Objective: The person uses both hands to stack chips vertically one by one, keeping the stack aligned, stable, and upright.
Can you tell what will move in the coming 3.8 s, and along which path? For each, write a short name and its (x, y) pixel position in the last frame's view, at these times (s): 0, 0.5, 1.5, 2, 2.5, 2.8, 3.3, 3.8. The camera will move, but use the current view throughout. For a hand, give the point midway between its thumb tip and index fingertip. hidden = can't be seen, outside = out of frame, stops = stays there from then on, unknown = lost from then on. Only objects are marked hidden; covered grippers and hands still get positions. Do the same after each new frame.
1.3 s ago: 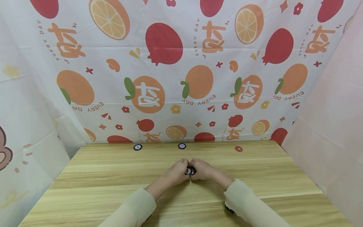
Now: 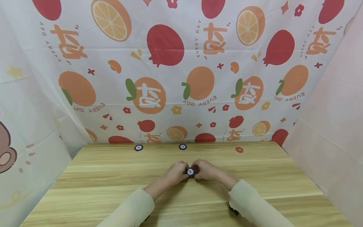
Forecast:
left hand: (179, 174) (180, 174) (180, 173) (170, 152) unknown

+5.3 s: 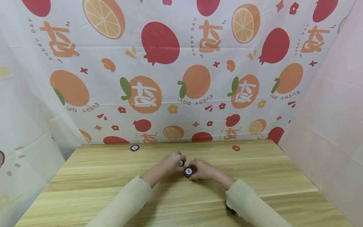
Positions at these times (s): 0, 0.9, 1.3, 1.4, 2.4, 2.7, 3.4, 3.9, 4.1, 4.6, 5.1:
black poker chip with white center: (181, 163) (186, 169) (187, 170) stops
left hand: (174, 166) (180, 172) (183, 173) (183, 173) (179, 173) (174, 172) (173, 175) (139, 154) (130, 148) (128, 150) (129, 151)

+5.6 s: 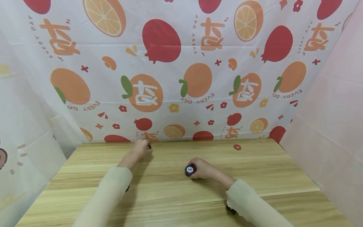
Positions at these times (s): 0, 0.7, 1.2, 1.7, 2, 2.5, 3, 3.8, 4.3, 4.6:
black poker chip with white center: (149, 147) (170, 156) (179, 163) (185, 167) (188, 168) (189, 169) stops
left hand: (140, 149) (163, 159) (172, 166) (179, 170) (181, 171) (183, 170) (183, 170) (178, 172) stops

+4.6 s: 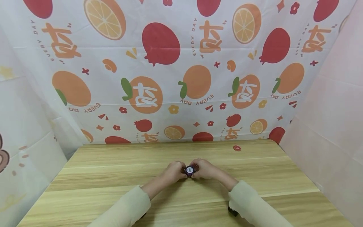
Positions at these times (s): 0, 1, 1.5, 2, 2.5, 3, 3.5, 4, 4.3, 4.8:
red poker chip: (237, 148) (237, 148) (237, 148) (237, 148) (237, 148) (235, 148) (234, 149) (230, 149) (227, 150) (223, 152)
right hand: (181, 173) (185, 169) (222, 149) (230, 148) (228, 149) (224, 150) (225, 151) (218, 153) (216, 155) (212, 157)

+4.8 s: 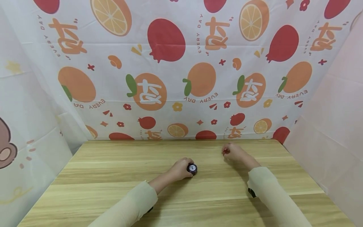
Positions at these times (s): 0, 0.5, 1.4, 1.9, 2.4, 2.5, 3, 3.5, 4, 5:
red poker chip: (226, 151) (220, 153) (204, 160) (198, 164) (194, 165) (193, 166) stops
right hand: (215, 155) (208, 157) (191, 164) (185, 167) (180, 169) (180, 169) (179, 170) (179, 171) (178, 170) (187, 168)

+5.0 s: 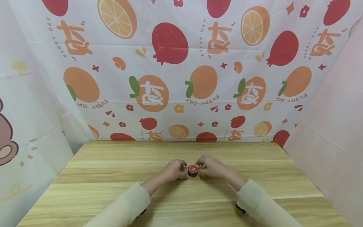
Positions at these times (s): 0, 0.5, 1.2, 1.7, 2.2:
left hand: (177, 172) (182, 171) (176, 169) (134, 150) (128, 152)
right hand: (188, 169) (187, 170) (192, 166) (221, 150) (224, 149)

